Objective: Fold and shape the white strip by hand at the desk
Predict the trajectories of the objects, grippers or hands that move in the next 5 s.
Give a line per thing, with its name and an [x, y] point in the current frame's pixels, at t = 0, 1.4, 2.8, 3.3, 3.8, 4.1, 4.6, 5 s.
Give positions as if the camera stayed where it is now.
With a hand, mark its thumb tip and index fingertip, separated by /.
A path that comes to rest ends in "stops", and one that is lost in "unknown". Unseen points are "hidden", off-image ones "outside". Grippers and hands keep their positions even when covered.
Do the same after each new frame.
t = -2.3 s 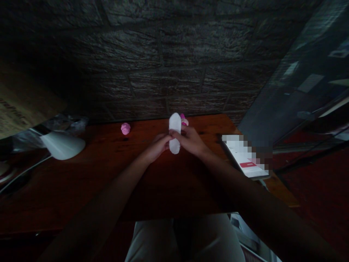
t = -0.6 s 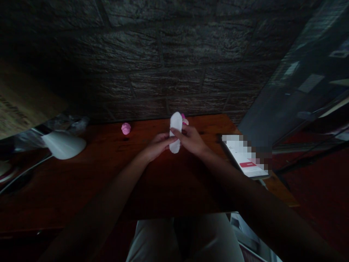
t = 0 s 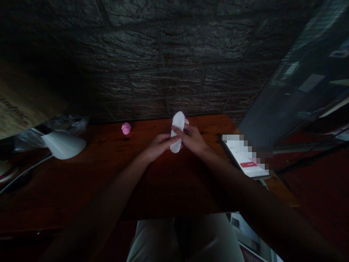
white oval strip: [177, 132] [180, 129] stops
left hand: [179, 138]/[181, 141] [182, 144]/[182, 141] [184, 152]/[184, 141] [184, 150]/[184, 141] [183, 146]/[184, 141] [181, 140]/[184, 142] stops
right hand: [172, 128]/[171, 133] [175, 122]/[174, 131] [178, 122]/[177, 132] stops

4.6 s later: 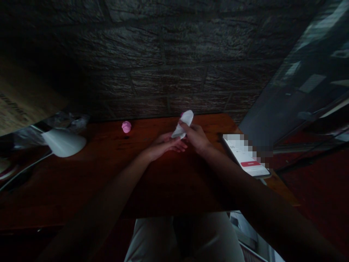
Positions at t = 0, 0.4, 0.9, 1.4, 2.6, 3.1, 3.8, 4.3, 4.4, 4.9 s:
left hand: [181, 138]/[186, 140] [181, 139]/[186, 141] [181, 139]/[185, 143] [180, 139]/[185, 143] [183, 141]/[186, 144] [181, 137]/[183, 145] [182, 137]/[183, 144] [183, 141]/[184, 143] [183, 139]/[184, 143] [177, 131]/[185, 139]

